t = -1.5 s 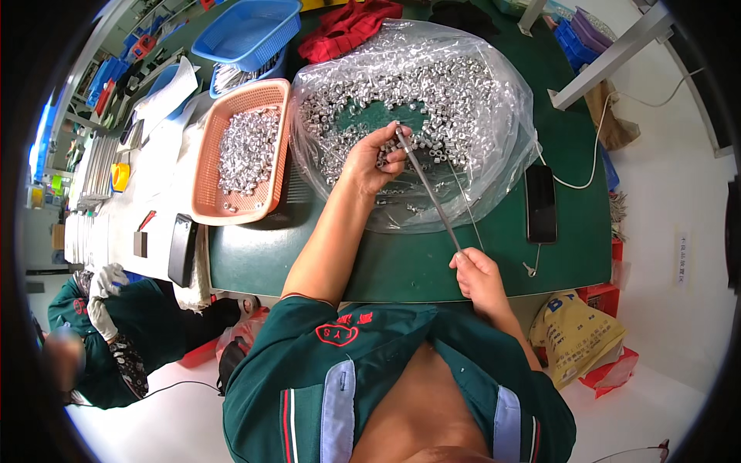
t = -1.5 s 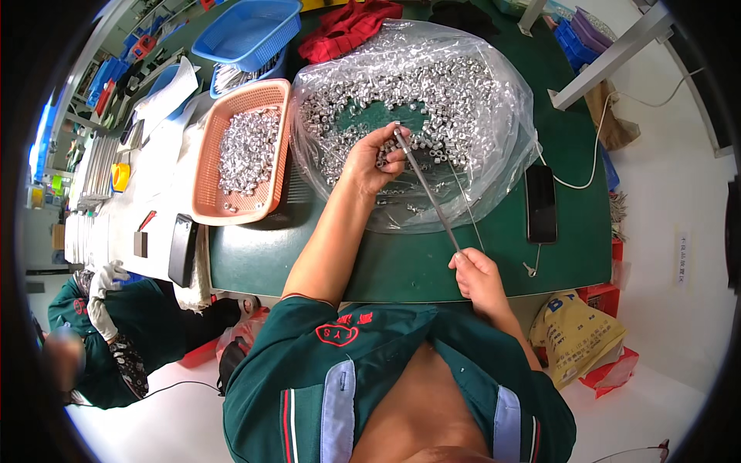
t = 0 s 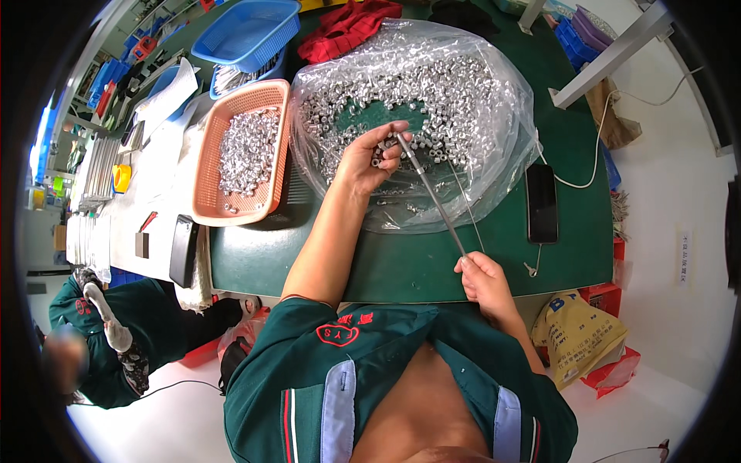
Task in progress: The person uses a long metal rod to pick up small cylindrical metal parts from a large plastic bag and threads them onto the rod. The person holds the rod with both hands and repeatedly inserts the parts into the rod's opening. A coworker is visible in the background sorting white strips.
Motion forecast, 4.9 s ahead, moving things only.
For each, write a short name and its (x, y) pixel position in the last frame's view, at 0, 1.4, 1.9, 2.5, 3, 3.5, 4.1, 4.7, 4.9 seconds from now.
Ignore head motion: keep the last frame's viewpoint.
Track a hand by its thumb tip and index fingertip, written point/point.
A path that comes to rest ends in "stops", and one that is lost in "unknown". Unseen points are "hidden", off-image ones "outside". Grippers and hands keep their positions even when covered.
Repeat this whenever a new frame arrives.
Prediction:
long metal rod: (434, 199) (435, 204) (433, 192) (447, 192) (438, 204) (437, 208) (437, 204) (442, 200) (443, 203)
handful of small metal rings: (383, 150) (385, 159) (393, 173) (391, 147) (386, 148) (387, 151) (388, 157) (391, 158) (387, 152)
left hand: (384, 126)/(402, 125) (391, 134)/(408, 143) (408, 131)/(427, 156) (384, 127)/(402, 126) (380, 126)/(397, 129) (383, 126)/(397, 134) (390, 129)/(401, 131) (394, 133)/(414, 134) (389, 133)/(403, 126)

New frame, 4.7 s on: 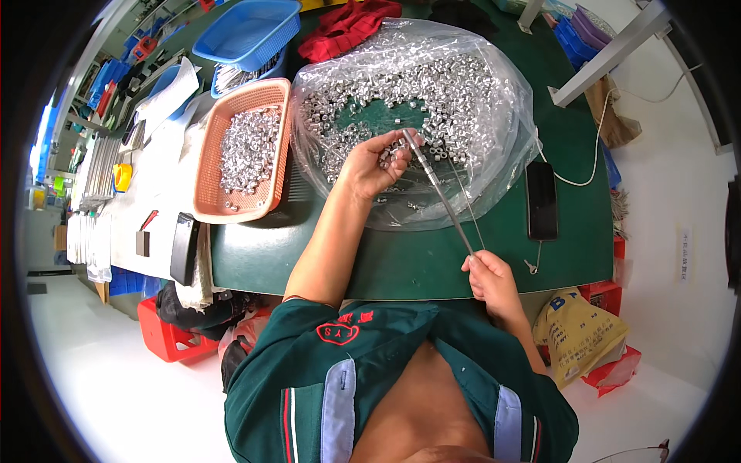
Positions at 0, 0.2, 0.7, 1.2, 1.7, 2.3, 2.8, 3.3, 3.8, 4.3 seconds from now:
long metal rod: (441, 197) (443, 200) (443, 204) (448, 202) (443, 201) (440, 205) (441, 204) (450, 184) (444, 201) (446, 205)
left hand: (393, 130)/(413, 131) (388, 130)/(403, 123) (391, 129)/(406, 128) (387, 128)/(402, 126) (395, 133)/(408, 131) (395, 131)/(400, 138) (395, 130)/(402, 140) (386, 127)/(402, 124) (383, 129)/(399, 131) (396, 135)/(401, 141)

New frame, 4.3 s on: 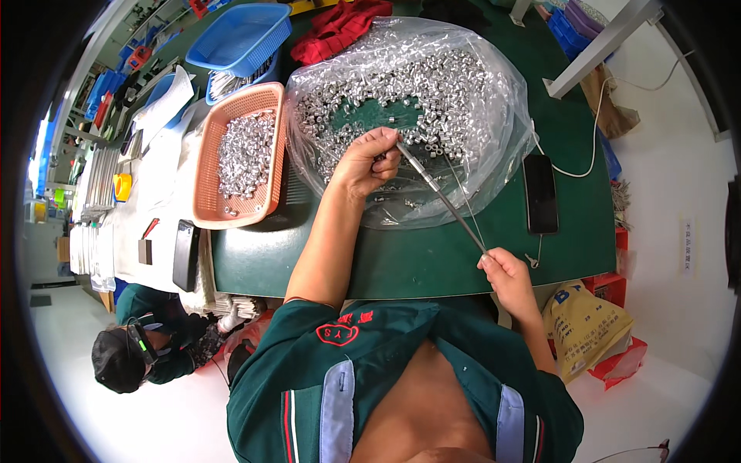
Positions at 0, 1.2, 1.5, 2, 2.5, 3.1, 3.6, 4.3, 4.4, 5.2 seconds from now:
long metal rod: (445, 201) (451, 198) (449, 199) (446, 199) (439, 201) (428, 187) (442, 187) (433, 204) (433, 205) (431, 211)
left hand: (390, 134)/(396, 140) (392, 130)/(404, 136) (389, 136)/(400, 142) (394, 131)/(412, 134) (390, 128)/(405, 138) (395, 140)/(415, 142) (357, 133)/(381, 135) (371, 137)/(382, 135) (372, 137)/(383, 137) (377, 139)/(388, 142)
right hand: (486, 260)/(482, 268) (482, 261)/(476, 270) (482, 262)/(476, 271) (481, 263)/(475, 272) (474, 261)/(468, 274) (464, 247)/(459, 262) (472, 251)/(466, 266) (473, 266)/(469, 277) (473, 265)/(469, 277) (468, 268)/(462, 278)

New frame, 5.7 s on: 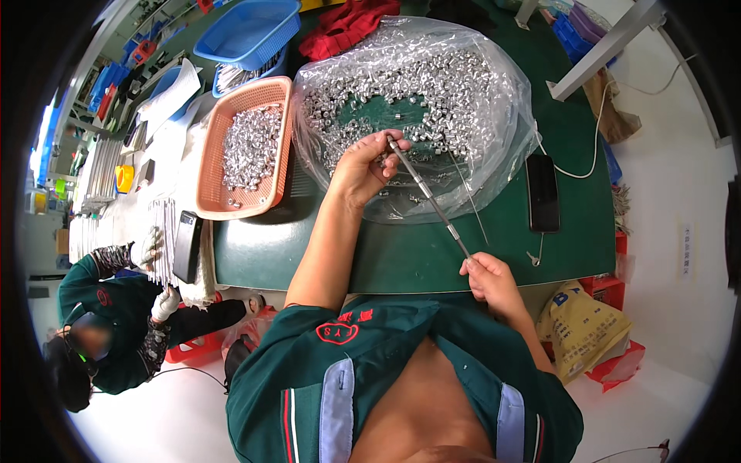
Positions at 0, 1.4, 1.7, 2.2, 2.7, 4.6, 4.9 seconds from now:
long metal rod: (433, 203) (435, 206) (433, 208) (429, 208) (439, 189) (438, 208) (443, 194)
handful of small metal rings: (383, 155) (386, 156) (389, 158) (386, 157) (392, 158) (400, 166) (388, 153)
left hand: (385, 134)/(397, 138) (381, 134)/(397, 129) (381, 137)/(396, 133) (381, 136)/(394, 132) (380, 134)/(404, 133) (391, 136)/(409, 149) (362, 127)/(397, 131)

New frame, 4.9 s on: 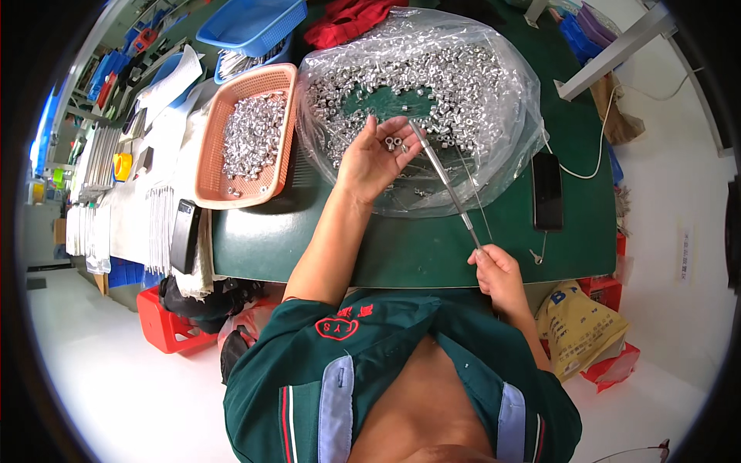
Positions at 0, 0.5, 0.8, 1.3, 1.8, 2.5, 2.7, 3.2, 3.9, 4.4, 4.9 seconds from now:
long metal rod: (448, 189) (442, 206) (438, 205) (439, 210) (439, 200) (439, 205) (437, 206) (437, 197) (445, 203) (440, 206) (433, 206)
left hand: (369, 118)/(404, 123) (387, 134)/(389, 115) (391, 134)/(390, 116) (391, 142)/(392, 122) (383, 124)/(404, 118) (395, 135)/(404, 119) (392, 134)/(398, 115) (392, 132)/(413, 125) (373, 121)/(400, 111) (374, 122)/(402, 111) (383, 125)/(395, 109)
right hand: (479, 254)/(473, 264) (478, 267)/(472, 275) (474, 267)/(467, 276) (476, 269)/(471, 278) (472, 263)/(466, 272) (473, 267)/(468, 276) (470, 268)/(465, 275) (466, 259)/(460, 268) (478, 267)/(473, 275) (476, 269)/(470, 278) (470, 270)/(463, 279)

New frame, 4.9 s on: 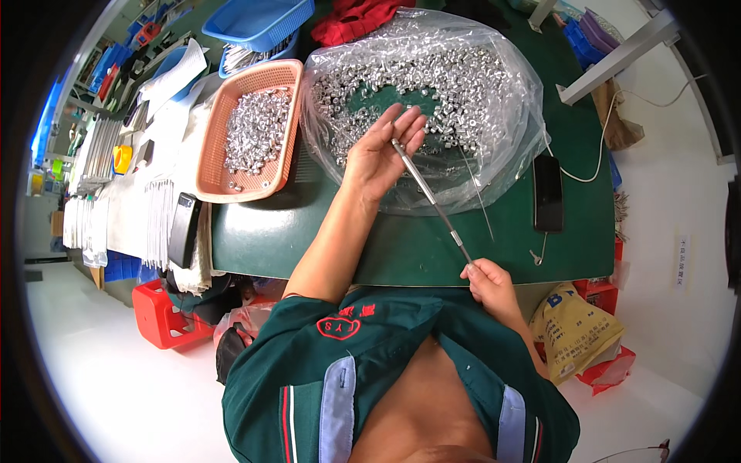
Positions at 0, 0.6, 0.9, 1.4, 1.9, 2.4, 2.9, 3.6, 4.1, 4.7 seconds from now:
long metal rod: (435, 205) (438, 187) (460, 183) (453, 194) (452, 201) (446, 203) (439, 204) (435, 196) (477, 180) (480, 185)
handful of small metal rings: (395, 141) (417, 162) (406, 154) (388, 142) (387, 138) (393, 140) (393, 139) hidden hidden hidden
left hand: (389, 123)/(400, 107) (402, 128)/(427, 127) (403, 137)/(411, 119) (378, 121)/(396, 124) (356, 113)/(402, 109) (351, 110)/(404, 106) (361, 111)/(408, 105) (419, 142)/(428, 122) (423, 132)/(427, 112) (425, 124)/(427, 120)
right hand: (470, 269)/(464, 278) (466, 254)/(459, 263) (484, 251)/(477, 261) (482, 261)/(475, 271) (484, 266)/(477, 276) unknown

